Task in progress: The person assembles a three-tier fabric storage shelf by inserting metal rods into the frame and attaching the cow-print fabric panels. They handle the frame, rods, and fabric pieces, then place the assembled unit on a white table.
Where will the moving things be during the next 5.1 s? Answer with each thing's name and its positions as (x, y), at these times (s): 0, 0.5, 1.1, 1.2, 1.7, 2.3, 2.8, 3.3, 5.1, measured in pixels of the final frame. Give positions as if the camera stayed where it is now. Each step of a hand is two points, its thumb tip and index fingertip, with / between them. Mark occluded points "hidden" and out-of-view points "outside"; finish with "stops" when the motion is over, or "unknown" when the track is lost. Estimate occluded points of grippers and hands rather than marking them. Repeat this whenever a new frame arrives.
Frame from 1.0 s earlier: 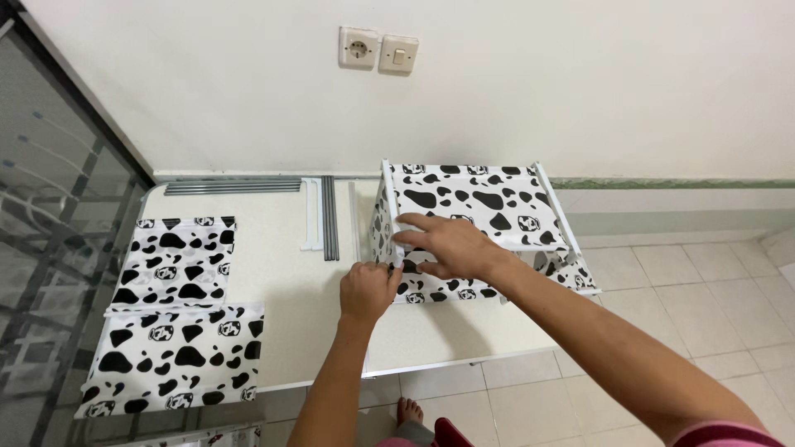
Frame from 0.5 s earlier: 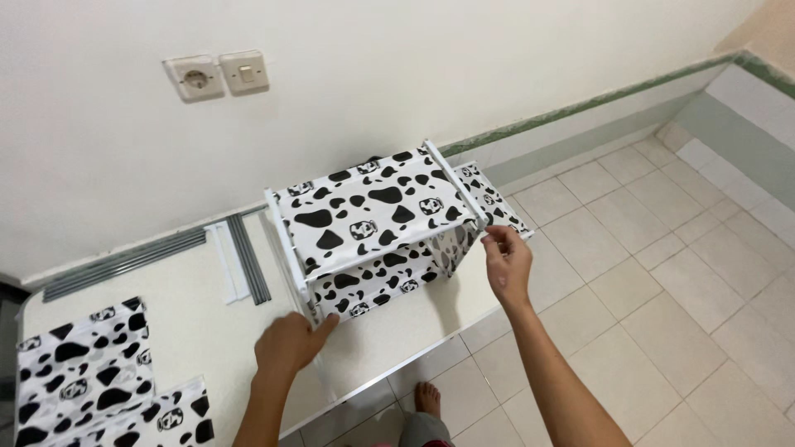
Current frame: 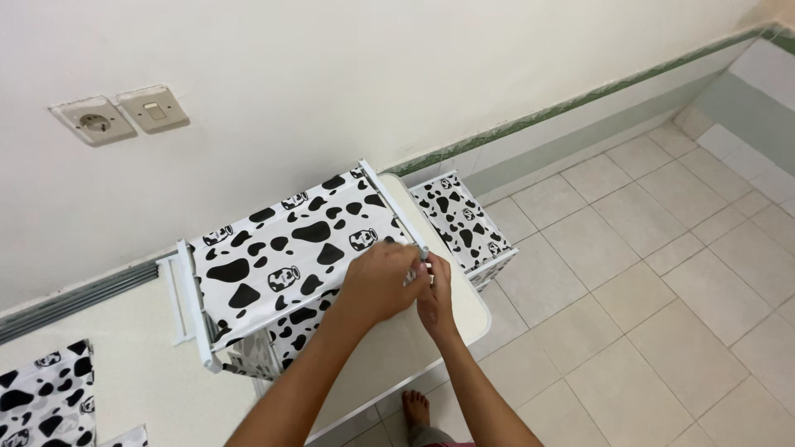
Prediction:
cow-print fabric shelf with white frame: (302, 267) (302, 260) (309, 269) (307, 273) (293, 293) (291, 299) (287, 302) (289, 311) (319, 313)
left hand: (423, 285)/(409, 279) (432, 280)/(406, 257) (441, 278)/(413, 260) (446, 282)/(417, 269) (422, 237)/(408, 227) (377, 198)/(359, 216) (375, 191)/(361, 213) (373, 193)/(361, 214) (403, 335)/(404, 345)
right hand: (421, 265)/(420, 254) (417, 264)/(412, 246) (424, 263)/(411, 252) (431, 263)/(414, 250) (373, 209)/(361, 200) (363, 212)/(354, 213) (361, 213)/(358, 221) (357, 218)/(353, 225) (363, 206)/(380, 208)

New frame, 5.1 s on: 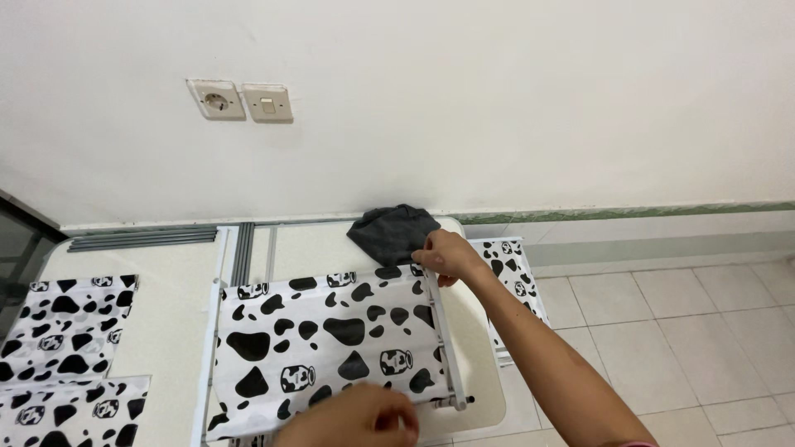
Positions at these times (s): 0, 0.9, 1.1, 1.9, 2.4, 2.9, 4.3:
cow-print fabric shelf with white frame: (329, 350) (385, 350) (389, 352) (381, 354) (381, 365) (378, 371) (373, 372)
left hand: (409, 438)/(406, 445) (444, 288)/(444, 290) (450, 283)/(448, 285) (447, 292)/(447, 294) (450, 296)/(446, 300) (456, 292)/(437, 300) (464, 301)/(452, 303)
right hand: (417, 255)/(433, 263) (437, 265)/(447, 288) (440, 263)/(448, 285) (438, 272)/(444, 299) (421, 258)/(434, 288) (431, 262)/(438, 290) (443, 272)/(449, 300)

